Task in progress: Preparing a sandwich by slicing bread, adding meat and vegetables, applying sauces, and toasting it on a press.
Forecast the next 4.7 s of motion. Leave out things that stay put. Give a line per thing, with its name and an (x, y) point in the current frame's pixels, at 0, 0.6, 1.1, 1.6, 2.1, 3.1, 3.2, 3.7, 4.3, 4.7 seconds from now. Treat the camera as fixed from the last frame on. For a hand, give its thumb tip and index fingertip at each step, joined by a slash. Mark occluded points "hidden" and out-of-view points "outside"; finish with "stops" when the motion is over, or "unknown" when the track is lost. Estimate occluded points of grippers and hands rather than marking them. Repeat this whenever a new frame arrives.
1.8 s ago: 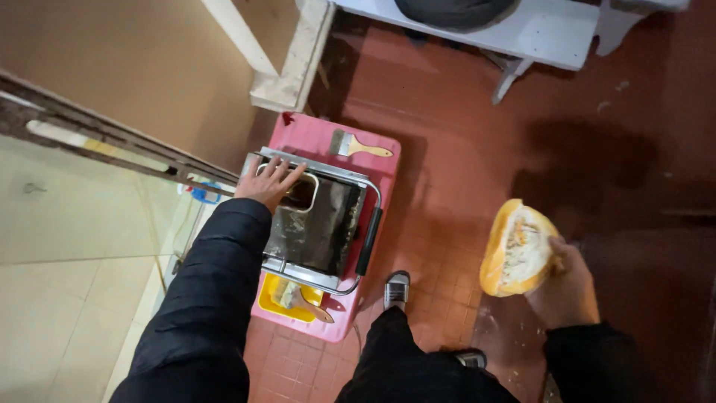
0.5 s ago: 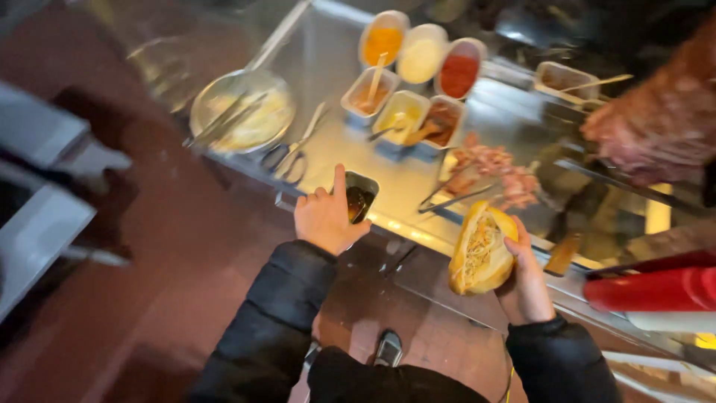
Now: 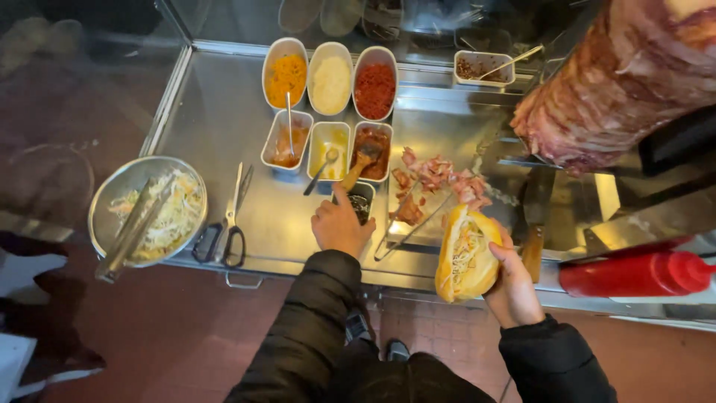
filled bread roll: (467, 254) (455, 222) (451, 212) (437, 200) (424, 199) (411, 201) (408, 203) (452, 247) outside outside
rectangular tub of dark sauce: (357, 204) (357, 220) stops
dark sauce spoon: hidden (347, 220) (359, 231) (350, 225) (347, 236) (373, 206) (347, 213) (347, 239) stops
red squeeze bottle: (632, 275) (632, 275) (632, 275) (632, 275) (632, 275) (632, 275) (632, 275) (632, 275) (632, 275) (641, 327)
left hand: (373, 224)/(333, 185) (353, 225)/(320, 202) (363, 251)/(367, 247) (339, 236)/(335, 228) (329, 257)/(329, 249) (352, 236)/(354, 223) (324, 241)/(324, 232) (338, 255)/(327, 248) (574, 280)/(600, 302) (630, 293)/(640, 296)
right hand: (492, 246)/(493, 218) (476, 206)/(476, 185) (467, 193)/(467, 172) (449, 181)/(453, 162) (437, 178)/(442, 162) (422, 183)/(437, 169) (421, 183)/(437, 171) (478, 244)/(480, 215) outside outside

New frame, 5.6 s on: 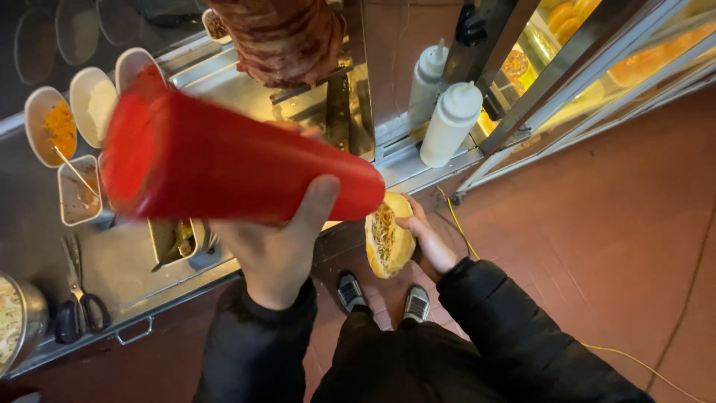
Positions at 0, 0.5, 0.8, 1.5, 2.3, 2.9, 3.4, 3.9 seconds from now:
filled bread roll: (389, 234) (388, 235) (378, 247) (453, 254) (522, 267) (522, 278) (443, 251) (437, 259)
red squeeze bottle: (241, 166) (327, 194) (296, 162) (372, 217) (391, 149) stops
white squeeze bottle: (451, 124) (451, 124) (451, 124) (451, 124) (451, 124) (511, 185) (428, 215) (410, 218)
left hand: (364, 193)/(296, 146) (367, 201)/(323, 168) (344, 172)/(288, 137) (343, 192)/(352, 194) (413, 169)/(448, 175) (555, 197)/(492, 137) (470, 231)/(419, 183) (450, 227)/(399, 186)
right hand: (399, 216)/(404, 190) (386, 218)/(390, 191) (388, 228)/(388, 199) (466, 240)/(468, 211) (545, 261)/(535, 234) (539, 256)/(538, 232) (449, 230)/(450, 206) (442, 239)/(439, 210)

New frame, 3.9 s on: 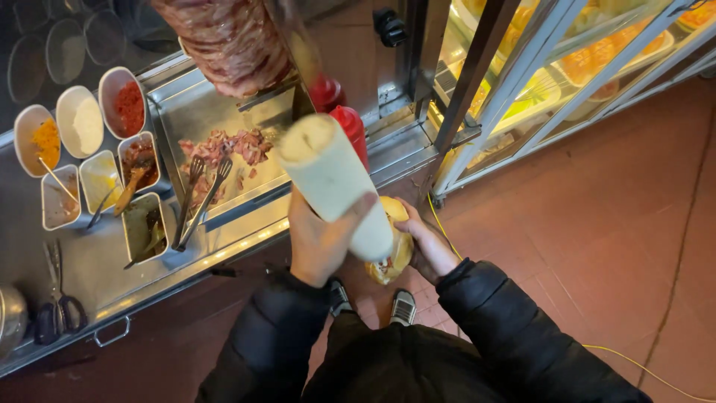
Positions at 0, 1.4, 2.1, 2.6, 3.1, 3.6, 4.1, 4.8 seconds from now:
filled bread roll: (394, 243) (501, 252) (374, 219) (237, 208) (257, 188) (299, 169) (291, 152) (303, 164)
white squeeze bottle: (337, 188) (417, 142) (400, 103) stops
plain steel tongs: hidden hidden outside outside outside (180, 151) (134, 140) (161, 133)
left hand: (378, 198)/(335, 165) (388, 140)/(412, 132) (222, 219)/(237, 208) outside outside (238, 179)/(226, 164) (203, 190)/(207, 173) (228, 178)/(218, 162)
right hand: (395, 222)/(396, 198) (522, 243)/(507, 221) (388, 207)/(372, 190) (240, 191)/(233, 189) (262, 172)/(258, 166) (303, 151)/(307, 140) (286, 136)/(315, 123) (310, 147)/(323, 133)

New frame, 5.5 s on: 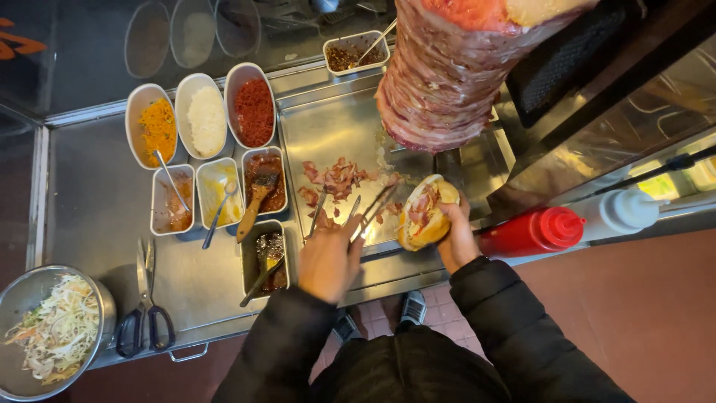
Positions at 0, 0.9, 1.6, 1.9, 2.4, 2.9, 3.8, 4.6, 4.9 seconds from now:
filled bread roll: (427, 213) (427, 216) (442, 231) (443, 230) (443, 226) (423, 221) (415, 227) (443, 227) (452, 234)
plain steel tongs: (371, 210) (335, 194) (382, 217) (390, 212) (376, 225) (399, 248) (403, 239) (388, 215) (383, 207)
left hand: (363, 246)/(362, 222) (335, 228)/(327, 204) (373, 252)/(363, 226) (375, 253)/(377, 223) (365, 249)/(363, 230) (382, 284)/(377, 248) (382, 290)/(382, 249) (387, 254)/(366, 219) (393, 239)/(368, 221)
right hand: (440, 203)/(454, 186) (444, 216)/(449, 192) (460, 229)/(465, 202) (464, 230)/(466, 204) (462, 224)/(469, 199) (444, 221)/(425, 193) (429, 236)/(428, 201) (490, 202)/(448, 192) (482, 210)/(441, 209)

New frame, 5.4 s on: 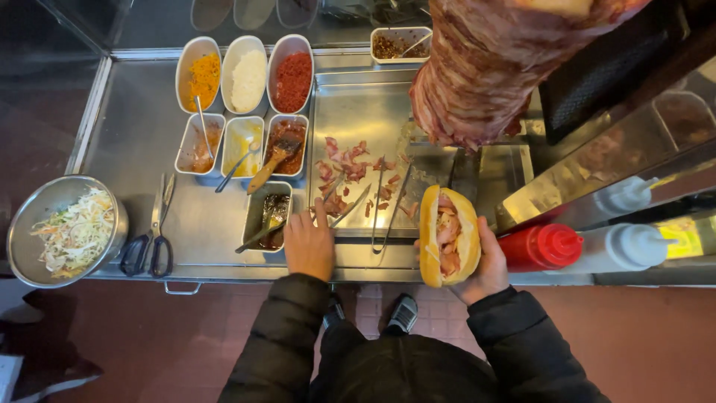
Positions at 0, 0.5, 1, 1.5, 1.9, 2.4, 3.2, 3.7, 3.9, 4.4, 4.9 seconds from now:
filled bread roll: (449, 236) (417, 254) outside outside outside outside outside outside hidden hidden hidden
slotted tongs with black grips: (339, 204) (305, 260) outside outside outside outside outside outside outside outside outside
left hand: (332, 233)/(318, 201) (292, 287)/(287, 248) outside/(343, 395) outside outside outside outside outside outside outside outside
right hand: (485, 211)/(437, 217) (436, 267)/(429, 233) outside outside outside outside outside outside outside outside outside

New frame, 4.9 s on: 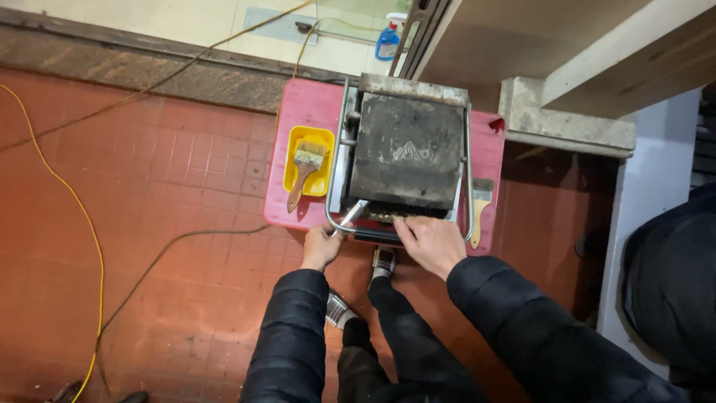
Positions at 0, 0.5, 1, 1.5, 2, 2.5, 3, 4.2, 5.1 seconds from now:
slotted tongs with black grips: (348, 219) (310, 260) (153, 380) outside outside outside outside stops
sandwich press lid: (407, 151) (403, 156) (379, 189) hidden hidden hidden hidden hidden hidden
left hand: (349, 226)/(346, 225) (295, 285)/(301, 279) outside/(172, 398) outside outside outside outside outside outside
right hand: (397, 223)/(413, 240) (394, 229)/(402, 233) (239, 298)/(231, 299) outside/(142, 402) outside outside outside outside outside

